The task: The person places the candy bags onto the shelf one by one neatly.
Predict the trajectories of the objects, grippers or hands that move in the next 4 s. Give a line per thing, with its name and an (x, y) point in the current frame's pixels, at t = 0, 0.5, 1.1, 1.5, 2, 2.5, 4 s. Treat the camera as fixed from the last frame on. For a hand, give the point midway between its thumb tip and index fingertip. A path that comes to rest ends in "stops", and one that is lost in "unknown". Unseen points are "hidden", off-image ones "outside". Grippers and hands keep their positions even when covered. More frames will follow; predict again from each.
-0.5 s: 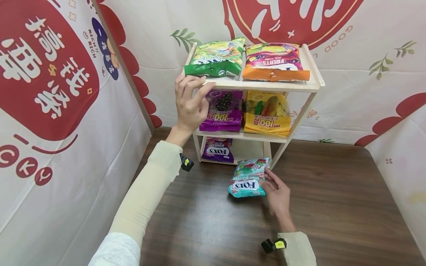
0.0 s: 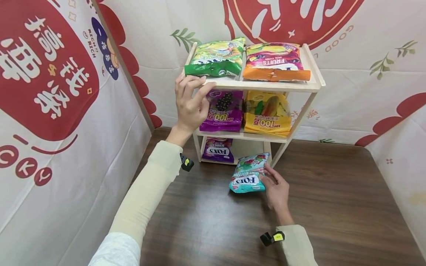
right hand: (270, 170) (270, 168) (272, 171) (270, 175) (268, 179) (260, 185) (258, 183)

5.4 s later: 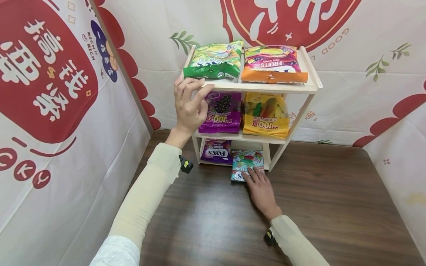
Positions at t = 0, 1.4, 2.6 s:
teal Fox's mint candy bag: (248, 166) (249, 156) (249, 155)
right hand: (252, 177) (252, 167) (249, 169)

